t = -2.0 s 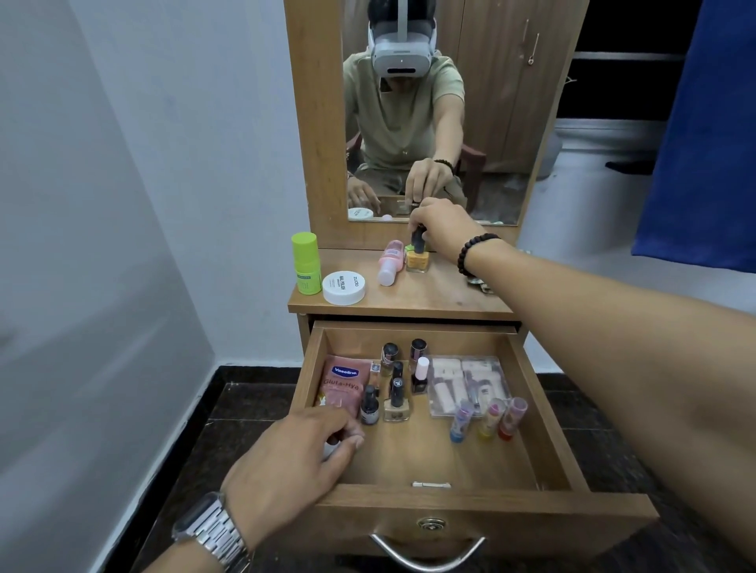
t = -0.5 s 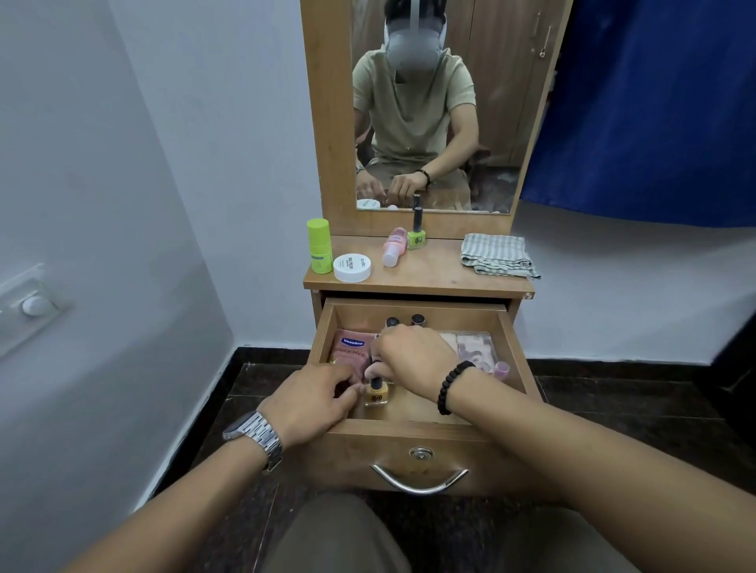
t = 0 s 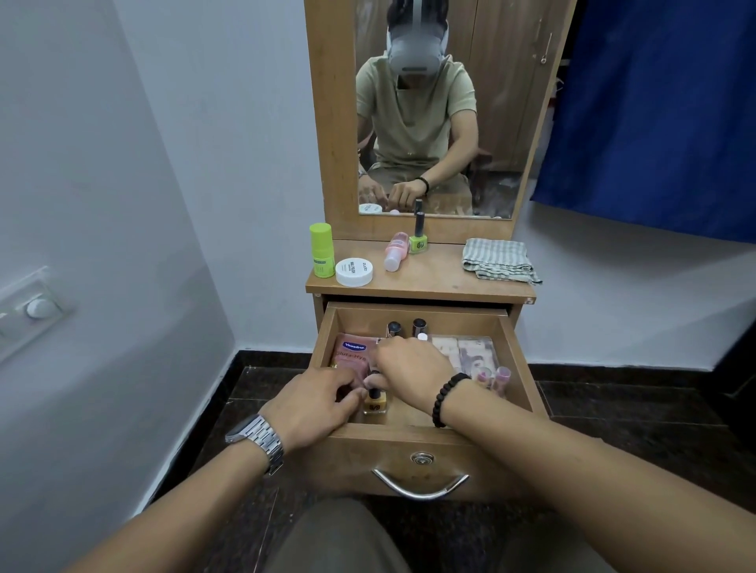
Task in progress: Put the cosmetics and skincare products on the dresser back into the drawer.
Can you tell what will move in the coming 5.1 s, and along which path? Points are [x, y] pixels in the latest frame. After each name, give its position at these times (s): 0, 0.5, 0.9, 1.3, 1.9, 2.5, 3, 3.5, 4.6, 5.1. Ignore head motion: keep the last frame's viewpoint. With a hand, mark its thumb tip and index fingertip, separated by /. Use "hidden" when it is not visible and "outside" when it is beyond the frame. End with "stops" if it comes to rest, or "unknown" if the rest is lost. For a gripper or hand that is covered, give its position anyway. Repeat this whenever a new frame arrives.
green nail polish bottle: [418, 237] [418, 237] [417, 238] [428, 244] [423, 321] [413, 395] [410, 404] stops
pink bottle with pale cap: [397, 250] [397, 250] [397, 250] [397, 250] [397, 250] [397, 250] [397, 250] [397, 250] [454, 297] [487, 358]
left hand: [364, 388]/[363, 397] [369, 389]/[362, 401] [371, 387]/[368, 395] [370, 387]/[368, 395] [367, 390]/[364, 398] [365, 389]/[361, 399] [365, 388]/[361, 398] [385, 320]/[385, 328] [449, 291]/[435, 302] [477, 388]/[482, 342]
right hand: [366, 375]/[383, 371] [398, 279]/[395, 276] [425, 227]/[412, 213] [435, 235]/[432, 231] [431, 308]/[423, 305] [419, 375]/[414, 376] [410, 381]/[410, 375] [459, 382]/[443, 376] [509, 346]/[508, 289] [491, 367]/[488, 355]

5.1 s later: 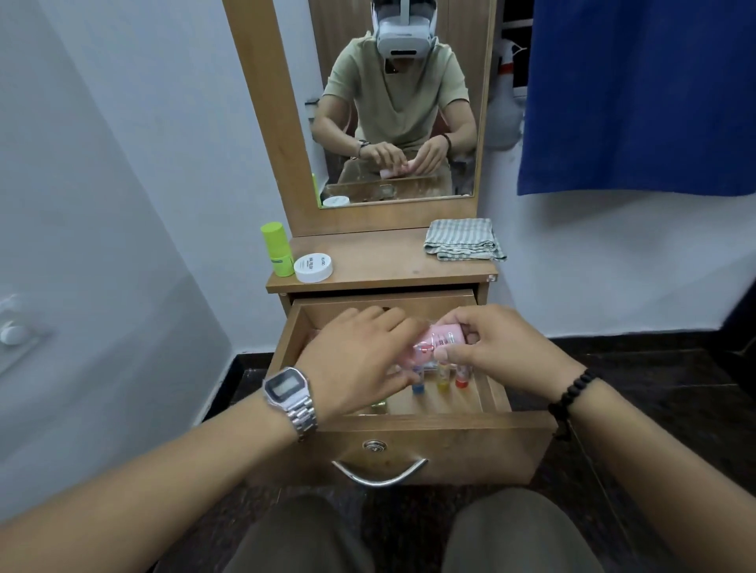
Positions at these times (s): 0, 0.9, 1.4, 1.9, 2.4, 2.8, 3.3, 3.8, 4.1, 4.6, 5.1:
pink bottle with pale cap: [432, 343] [455, 399] [460, 404] [436, 406] stops
round white jar: [313, 267] [313, 267] [313, 267] [336, 290] [364, 318] [392, 345] [432, 346] [394, 389] [378, 402] [365, 406] [367, 407]
left hand: [419, 374]/[424, 327] [450, 397]/[470, 360] [451, 391]/[460, 381] [325, 264]/[347, 247] [340, 266]/[347, 248] [394, 373]/[414, 311] [375, 379]/[386, 351] [364, 360]/[382, 357] [366, 360]/[378, 355] [369, 361]/[378, 356] [340, 300]/[353, 281]
right hand: [432, 352]/[430, 340] [449, 297]/[448, 282] [444, 306]/[440, 300] [449, 308]/[444, 300] [456, 309]/[449, 301] [394, 341]/[399, 317] [440, 350]/[431, 335] [409, 385]/[400, 377] [390, 402]/[396, 397] [375, 408]/[387, 394] [389, 376]/[394, 399]

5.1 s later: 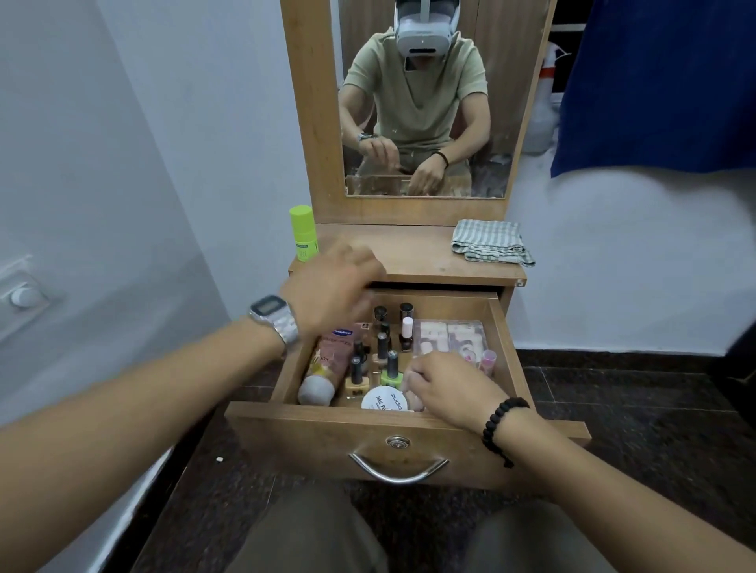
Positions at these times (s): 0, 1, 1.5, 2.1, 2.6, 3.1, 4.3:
lime green roll-on bottle: [305, 233] [400, 267] [427, 347] [424, 369] [417, 379] stops
red-pink lip balm tube: [487, 362] [487, 362] [487, 362] [487, 362] [486, 373] [485, 384] [488, 386]
left hand: [371, 291]/[385, 273] [401, 266]/[404, 230] [429, 345]/[443, 303] [423, 366]/[438, 332] [463, 369]/[473, 347] [467, 382]/[477, 356] [461, 381]/[463, 366]
right hand: [415, 372]/[417, 396] [481, 316]/[472, 334] [492, 309]/[482, 326] [489, 354]/[475, 350] [486, 389]/[489, 385] [489, 371]/[485, 372] [488, 362]/[476, 365]

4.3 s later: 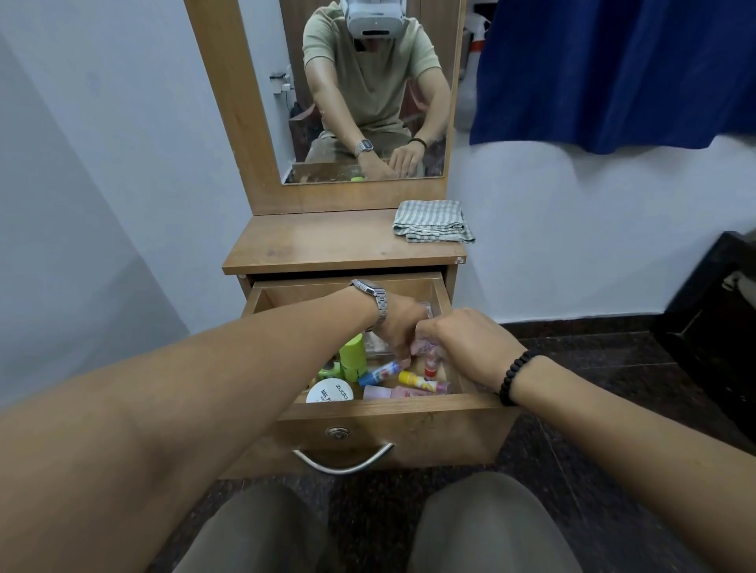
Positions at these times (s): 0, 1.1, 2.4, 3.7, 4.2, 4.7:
yellow lip balm tube: [421, 383] [421, 383] [421, 383] [382, 380] [370, 387] [370, 387]
red-pink lip balm tube: [431, 365] [431, 367] hidden [437, 380] [439, 383] hidden
left hand: [408, 364]/[411, 348] [400, 373]/[419, 351] [396, 357]/[398, 336] [376, 345]/[383, 323] [310, 384]/[314, 377] [301, 377]/[303, 381]
right hand: [432, 342]/[420, 346] [437, 343]/[431, 340] [432, 367]/[434, 359] [410, 338]/[400, 317] [433, 369]/[442, 357] [432, 346]/[423, 341]

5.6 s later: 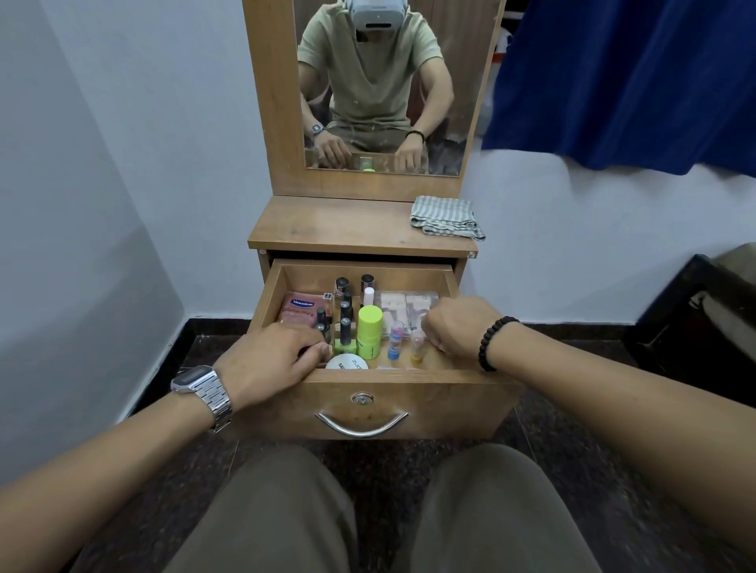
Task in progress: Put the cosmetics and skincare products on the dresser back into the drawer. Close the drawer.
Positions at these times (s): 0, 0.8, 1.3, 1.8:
wooden drawer with metal handle: [361, 399] [357, 395] [363, 323] [363, 275]
left hand: [326, 341]/[326, 357] [339, 371]/[334, 359] [352, 308]/[350, 261] [339, 267]/[352, 238]
right hand: [448, 327]/[447, 332] [416, 320]/[429, 331] [404, 321]/[389, 273] [424, 268]/[403, 243]

